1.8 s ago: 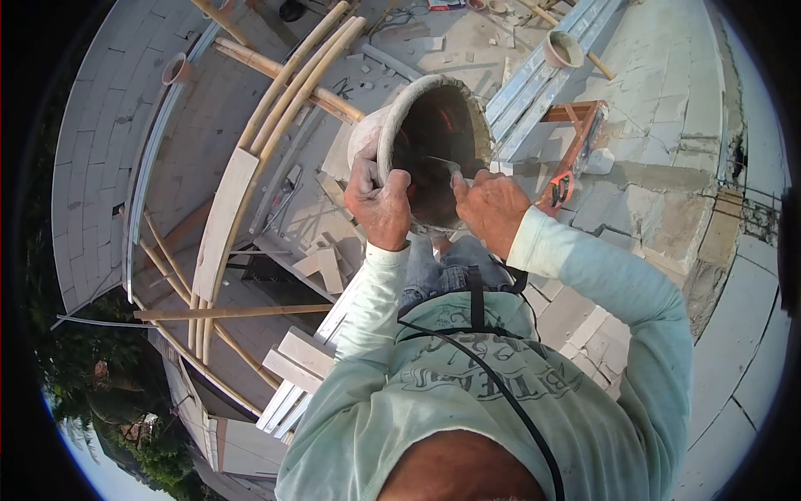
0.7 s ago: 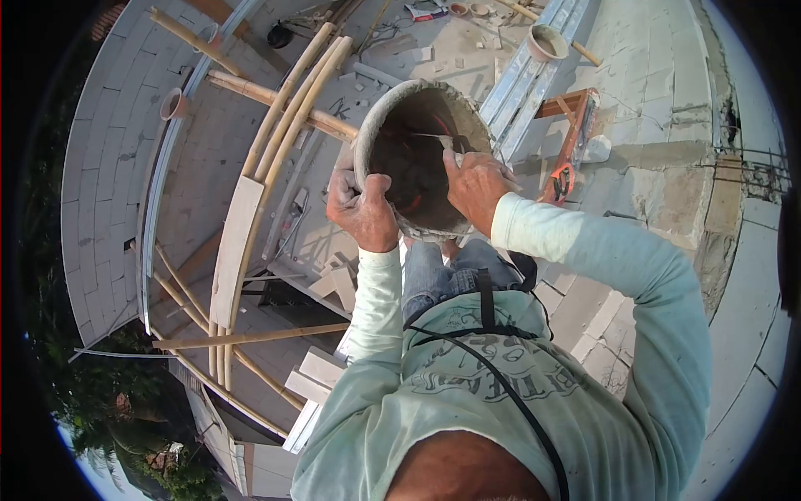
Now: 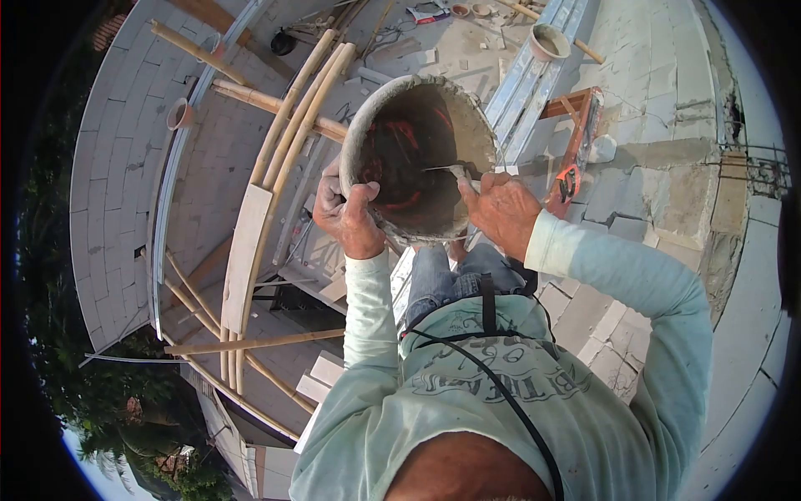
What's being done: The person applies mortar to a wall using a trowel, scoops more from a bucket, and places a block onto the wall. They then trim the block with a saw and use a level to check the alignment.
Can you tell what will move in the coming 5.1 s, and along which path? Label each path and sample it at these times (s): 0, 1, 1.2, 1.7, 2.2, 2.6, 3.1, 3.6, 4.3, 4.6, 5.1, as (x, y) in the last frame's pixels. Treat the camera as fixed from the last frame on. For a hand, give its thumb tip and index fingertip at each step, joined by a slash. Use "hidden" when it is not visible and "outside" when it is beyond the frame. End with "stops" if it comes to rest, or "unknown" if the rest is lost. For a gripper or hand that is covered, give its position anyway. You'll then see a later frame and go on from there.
mortar-crusted bucket: (418, 158) (463, 128) (450, 131) (451, 140) (457, 137) (460, 146) (463, 161) (513, 140) (501, 133) (503, 138) (521, 172)
pointed trowel with wooden handle: (457, 170) (479, 100) (482, 151) (486, 109) (470, 101) (509, 151) (511, 200) (521, 167) (496, 178) (536, 189) (596, 237)
left hand: (368, 187)/(356, 189) (394, 158)/(376, 157) (375, 157)/(360, 154) (389, 165)/(371, 165) (397, 161)/(381, 160) (396, 167)/(383, 165) (414, 171)/(403, 166) (476, 155)/(463, 152) (461, 154)/(447, 151) (452, 144)/(444, 133) (490, 155)/(487, 147)
right hand: (492, 209)/(468, 178) (518, 161)/(495, 113) (527, 208)/(501, 156) (535, 162)/(510, 118) (516, 152)/(495, 108) (542, 205)/(532, 162) (530, 233)/(543, 214) (551, 193)/(557, 173) (521, 198)/(528, 176) (552, 210)/(564, 190) (589, 250)/(598, 248)

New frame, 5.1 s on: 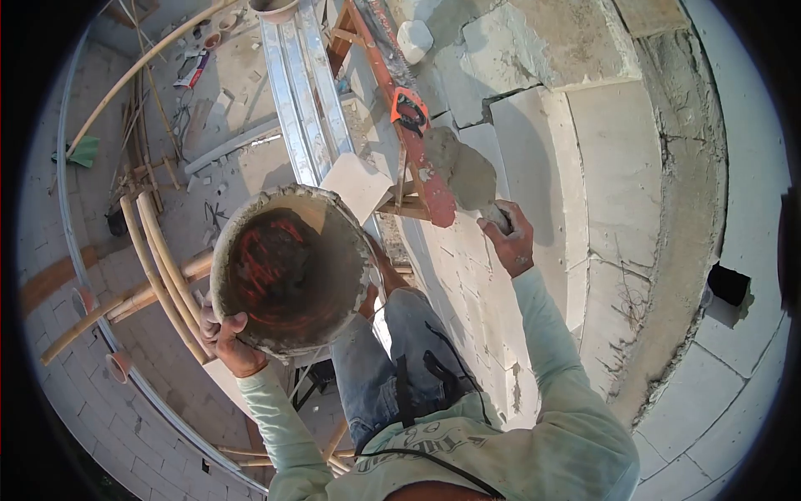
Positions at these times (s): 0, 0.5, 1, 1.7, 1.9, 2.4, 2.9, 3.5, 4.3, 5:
mortar-crusted bucket: (294, 269) (320, 240) (308, 253) (314, 258) (319, 257) (327, 251) (322, 249) (332, 248) (335, 243) (328, 203)
pointed trowel with wooden handle: (478, 190) (503, 135) (488, 146) (505, 142) (502, 139) (521, 160) (519, 169) (503, 130) (525, 151) (368, 202)
left hand: (241, 316)/(229, 313) (270, 268)/(263, 266) (263, 284)/(254, 283) (273, 287)/(269, 284) (277, 286)/(273, 283) (285, 275)/(283, 270) (285, 278)/(284, 270) (295, 275)/(287, 275) (297, 268)/(291, 268) (312, 225)/(302, 229)
right hand: (482, 219)/(493, 201) (504, 150)/(497, 153) (477, 156)/(481, 164) (492, 150)/(492, 157) (490, 149)/(489, 156) (506, 173)/(502, 179) (511, 179)/(508, 186) (499, 142)/(497, 148) (516, 166)/(510, 173) (400, 201)/(392, 186)

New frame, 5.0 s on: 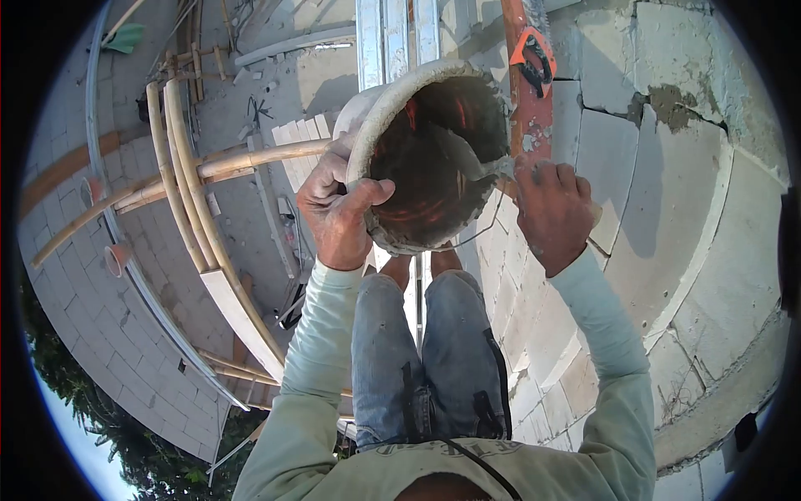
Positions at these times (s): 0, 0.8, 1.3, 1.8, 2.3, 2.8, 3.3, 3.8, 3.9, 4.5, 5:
mortar-crusted bucket: (425, 155) (404, 135) (440, 150) (439, 170) (425, 197) (423, 205) (423, 201) (422, 206) (427, 204) (430, 198) (447, 149)
pointed trowel with wooden handle: (478, 167) (437, 174) (614, 194) (714, 190) (700, 214) (688, 204) (690, 185) (702, 193) (694, 209) (675, 179) (581, 193)
left hand: (384, 184)/(365, 187) (351, 181)/(334, 173) (351, 188)/(337, 175) (367, 188)/(349, 182) (356, 214)/(345, 207) (361, 220)/(345, 213) (365, 214)/(348, 210) (368, 220)/(354, 213) (374, 215)/(357, 209) (376, 212)/(362, 208) (402, 166)/(391, 164)
right hand: (526, 185)/(525, 160) (478, 194)/(478, 162) (610, 240)/(621, 213) (708, 214)/(691, 205) (687, 228)/(673, 224) (676, 215)/(659, 209) (681, 196)/(661, 188) (695, 206)/(674, 200) (688, 225)/(666, 217) (666, 188)/(649, 189) (583, 217)/(600, 203)

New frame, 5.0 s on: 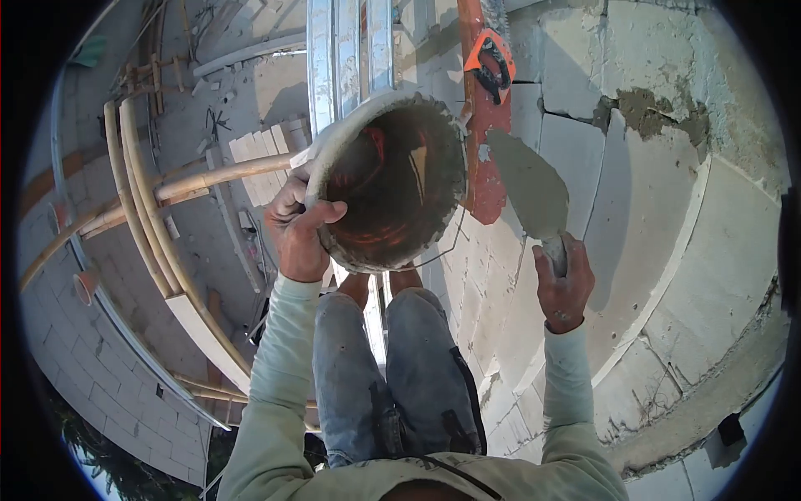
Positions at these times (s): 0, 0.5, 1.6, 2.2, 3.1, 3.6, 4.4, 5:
mortar-crusted bucket: (386, 182) (397, 179) (362, 164) (370, 164) (372, 194) (375, 193) (368, 201) (392, 174)
pointed trowel with wooden handle: (541, 215) (427, 192) (594, 195) (656, 185) (644, 208) (649, 193) (678, 188) (576, 201)
left hand: (336, 206)/(324, 205) (356, 206)/(338, 205) (279, 193)/(266, 191) (295, 187)/(280, 183) (304, 213)/(304, 184) (310, 211)/(310, 180) (304, 221)/(307, 188) (336, 201)/(329, 191)
right hand: (543, 241)/(562, 225) (467, 199)/(467, 182) (575, 224)/(580, 210) (643, 206)/(627, 196) (619, 211)/(617, 212) (636, 212)/(625, 210) (664, 207)/(655, 208) (566, 228)/(567, 226)

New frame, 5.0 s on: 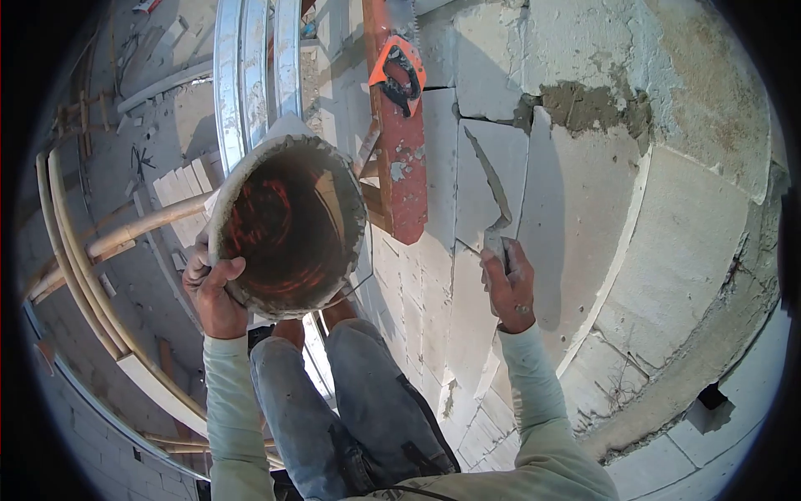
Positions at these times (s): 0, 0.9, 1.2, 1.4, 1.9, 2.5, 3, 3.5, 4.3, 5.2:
mortar-crusted bucket: (288, 225) (249, 240) (243, 244) (243, 248) (231, 245) (209, 247) (190, 247) (185, 241) (181, 234) (177, 240)
pointed trowel with wooden handle: (501, 215) (277, 198) (278, 213) (280, 230) (271, 259) (232, 256) (214, 249) (218, 238) (207, 210) (222, 206)
left hand: (234, 266)/(225, 256) (217, 250)/(200, 258) (199, 250)/(185, 256) (205, 252)/(191, 258) (187, 266)/(172, 268) (169, 279)/(157, 280) (158, 277)/(147, 280) (155, 273)/(146, 276) (159, 267)/(149, 269) (161, 266)/(152, 274)
right hand: (493, 247)/(494, 244) (296, 186)/(282, 169) (293, 217)/(282, 200) (304, 235)/(293, 219) (296, 248)/(279, 236) (270, 267)/(267, 254) (258, 245)/(239, 219) (263, 241)/(251, 218) (249, 222)/(243, 199) (263, 197)/(253, 177)

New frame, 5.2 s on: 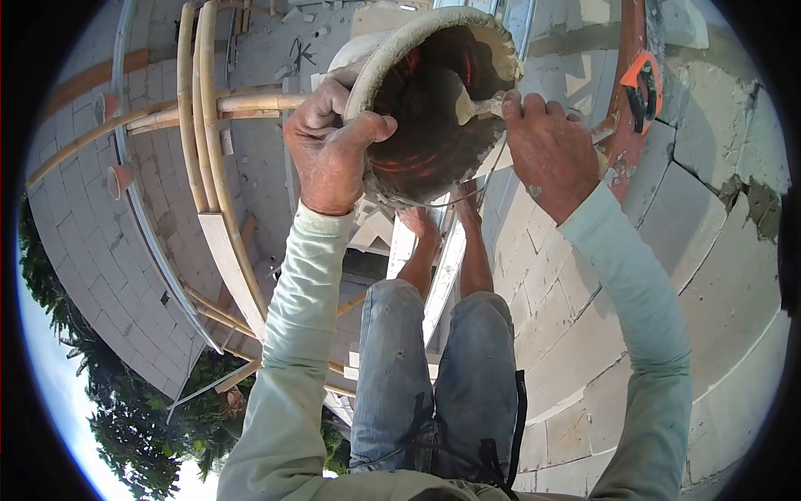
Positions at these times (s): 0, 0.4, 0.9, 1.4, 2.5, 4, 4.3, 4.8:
mortar-crusted bucket: (428, 104) (423, 104) (442, 119) (484, 118) (537, 145) (495, 168) (485, 174) (467, 181)
pointed trowel with wooden handle: (468, 108) (444, 125) (437, 158) (611, 230) (727, 248) (738, 241) (749, 260) (751, 323)
left hand: (379, 122)/(361, 123) (371, 123)/(347, 125) (337, 148)/(336, 126) (373, 122)/(363, 106) (466, 130)/(454, 115) (427, 166)/(422, 153) (414, 173)/(402, 164) (396, 184)/(387, 176)
right hand: (524, 126)/(524, 99) (492, 133)/(479, 103) (493, 189)/(473, 152) (607, 275)/(625, 242) (724, 255)/(714, 244) (727, 252)/(721, 252) (745, 269)/(735, 265) (736, 328)/(732, 315)

